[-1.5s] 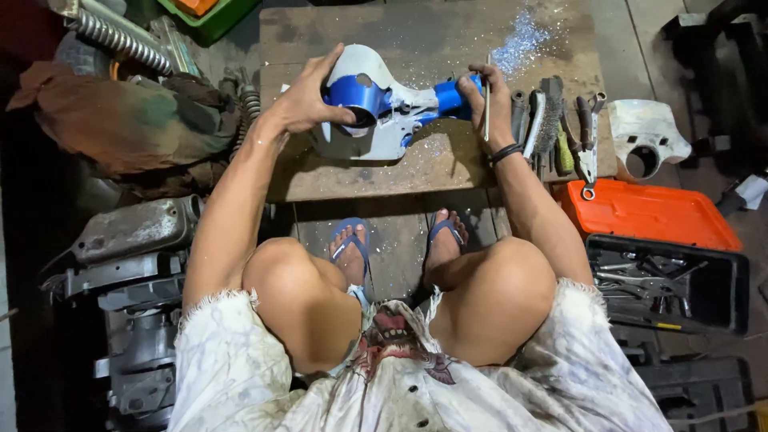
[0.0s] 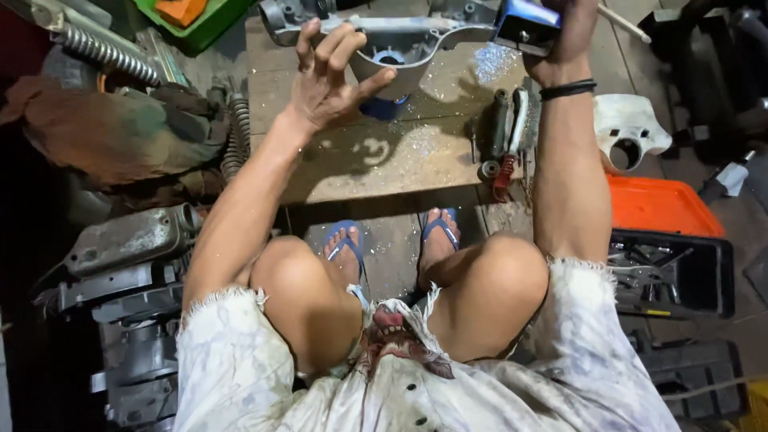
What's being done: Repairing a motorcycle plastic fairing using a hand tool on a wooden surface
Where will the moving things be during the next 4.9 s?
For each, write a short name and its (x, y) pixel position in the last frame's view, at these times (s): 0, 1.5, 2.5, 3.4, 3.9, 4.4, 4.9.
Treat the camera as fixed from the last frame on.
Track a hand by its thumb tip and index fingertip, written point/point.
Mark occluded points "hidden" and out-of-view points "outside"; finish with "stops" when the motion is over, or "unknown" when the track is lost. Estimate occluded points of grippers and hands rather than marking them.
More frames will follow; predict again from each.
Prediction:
blue and white motorcycle fairing: (402, 42) (451, 82) (431, 85) (421, 78) (406, 79) (301, 88) (307, 87)
small dark paintbrush: hidden hidden hidden (549, 100) (550, 90) (450, 170) (453, 157)
left hand: (390, 61)/(392, 67) (448, 98)/(426, 34) (431, 97)/(404, 38) (423, 91)/(391, 35) (409, 91)/(373, 34) (305, 102)/(255, 48) (312, 102)/(264, 49)

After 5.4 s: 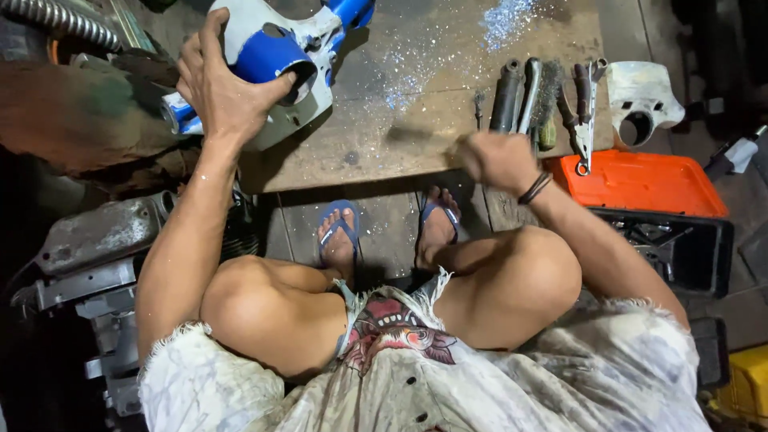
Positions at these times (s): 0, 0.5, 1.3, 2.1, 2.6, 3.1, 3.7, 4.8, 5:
blue and white motorcycle fairing: (281, 65) (273, 64) (269, 61) (308, 57) (264, 64) (240, 61) (232, 61) (223, 60) (221, 57)
small dark paintbrush: (434, 140) (434, 110) (445, 113) (469, 141) (407, 138) (392, 130) (408, 75) (385, 80) (347, 105)
left hand: (290, 80)/(226, 17) (286, 75)/(215, 15) (283, 72)/(213, 13) (322, 72)/(265, 5) (281, 73)/(200, 11) (258, 70)/(169, 18) (254, 73)/(169, 21) (247, 69)/(161, 19) (242, 69)/(156, 19)
right hand: (462, 148)/(471, 149) (460, 126)/(464, 132) (467, 132)/(470, 137) (493, 158)/(498, 145) (438, 144)/(443, 150) (416, 145)/(424, 140) (422, 109)/(436, 110) (404, 94)/(415, 106) (373, 117)/(386, 121)

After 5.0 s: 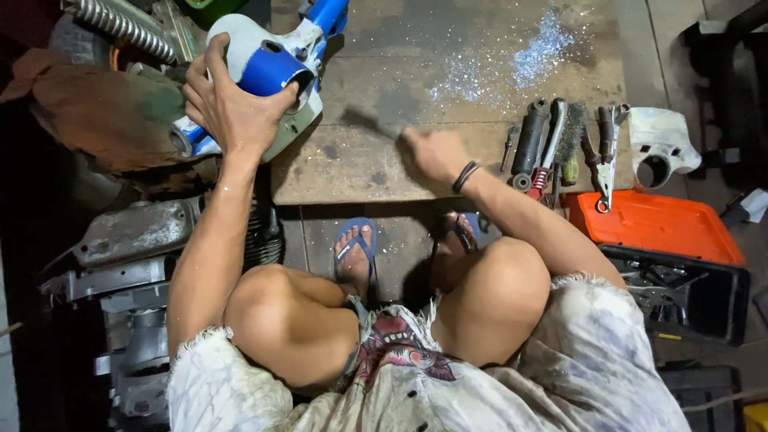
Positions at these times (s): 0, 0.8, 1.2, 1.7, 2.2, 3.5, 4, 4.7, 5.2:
blue and white motorcycle fairing: (276, 77) (249, 69) (232, 69) (219, 75) (210, 71) (228, 69) (271, 56) (312, 51) (309, 48)
small dark paintbrush: (382, 127) (401, 65) (411, 58) (384, 83) (313, 88) (403, 22) (378, 29) (456, 32) (462, 34)
left hand: (293, 88)/(225, 40) (271, 74)/(196, 44) (255, 72)/(177, 45) (237, 76)/(160, 53) (230, 72)/(151, 53) (248, 71)/(177, 49) (296, 72)/(228, 34) (338, 67)/(281, 19) (334, 65)/(276, 18)
right hand: (405, 140)/(416, 145) (412, 89)/(426, 89) (421, 78)/(428, 84) (406, 95)/(405, 91) (338, 102)/(349, 96) (418, 52)/(418, 50) (401, 52)/(404, 45) (469, 35)/(465, 51) (475, 49)/(472, 72)

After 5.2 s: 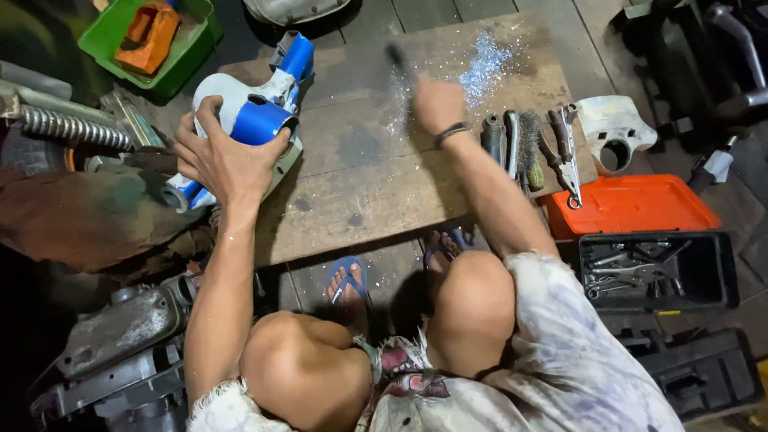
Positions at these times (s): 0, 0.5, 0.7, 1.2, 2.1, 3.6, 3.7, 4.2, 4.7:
blue and white motorcycle fairing: (258, 124) (261, 119) (272, 117) (282, 118) (278, 114) (309, 107) (314, 106) (308, 104) (315, 103)
small dark paintbrush: (404, 72) (390, 94) (454, 75) (457, 75) (432, 92) (462, 104) (475, 93) (447, 118) (404, 159)
left hand: (286, 134)/(219, 105) (292, 126)/(223, 98) (302, 125)/(237, 90) (314, 123)/(251, 81) (310, 123)/(247, 81) (336, 118)/(282, 76) (339, 116)/(286, 73) (334, 110)/(280, 70) (344, 112)/(290, 70)
right hand: (420, 84)/(422, 104) (411, 115)/(414, 114) (464, 87)/(462, 94) (466, 88)/(466, 94) (445, 108)/(448, 120) (474, 126)/(480, 127) (480, 118)/(485, 122) (457, 135)/(467, 140) (425, 174)/(438, 175)

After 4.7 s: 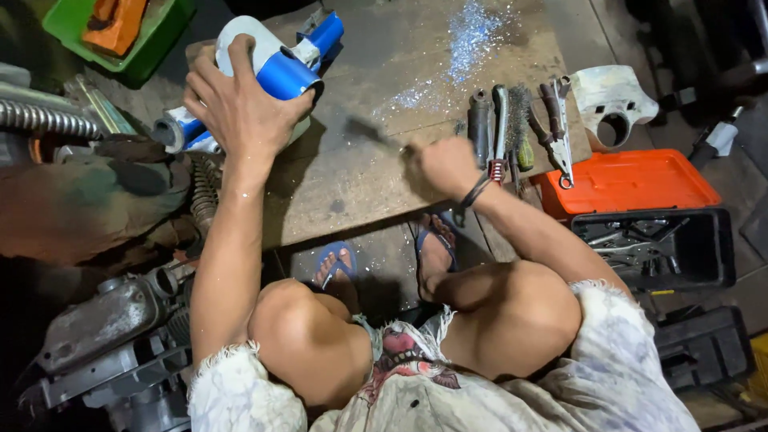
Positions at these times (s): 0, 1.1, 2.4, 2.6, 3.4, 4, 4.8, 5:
small dark paintbrush: (384, 140) (387, 170) (480, 88) (466, 120) (454, 102) (397, 130) (455, 71) (380, 117)
right hand: (407, 156)/(420, 156) (416, 177)/(424, 177) (520, 88)/(514, 76) (515, 96)/(499, 89) (473, 129)/(485, 127) (417, 156)/(431, 146) (467, 97)/(466, 97) (406, 131)/(417, 142)

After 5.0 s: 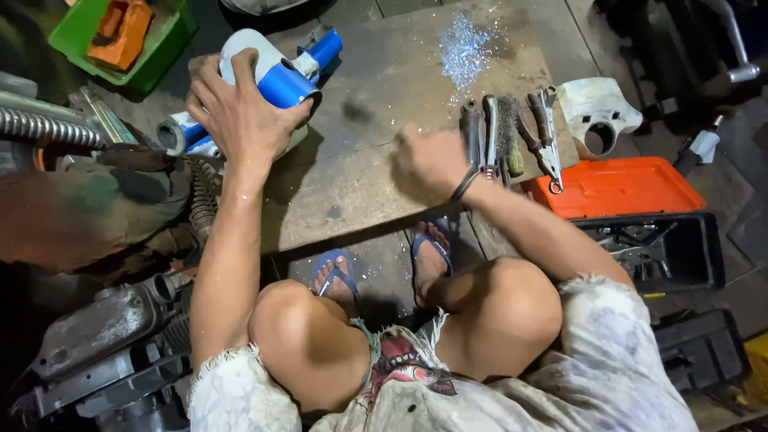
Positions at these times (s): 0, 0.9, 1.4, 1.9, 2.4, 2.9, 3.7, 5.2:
blue and white motorcycle fairing: (280, 88) (265, 85) (255, 85) (254, 83) (262, 78) stops
small dark paintbrush: (376, 122) (424, 67) (430, 45) (414, 42) (451, 23) (476, 21) (434, 97) (487, 67)
left hand: (309, 99)/(250, 56) (293, 94)/(235, 58) (285, 92)/(223, 57) (282, 88)/(219, 57) (291, 88)/(231, 52) (291, 89)/(230, 50) (291, 88)/(231, 51) (296, 91)/(236, 52)
right hand: (401, 135)/(411, 146) (433, 87)/(438, 105) (444, 73)/(449, 74) (414, 54)/(430, 66) (454, 49)/(459, 53) (480, 40)/(482, 40) (455, 112)/(462, 112) (503, 84)/(509, 82)

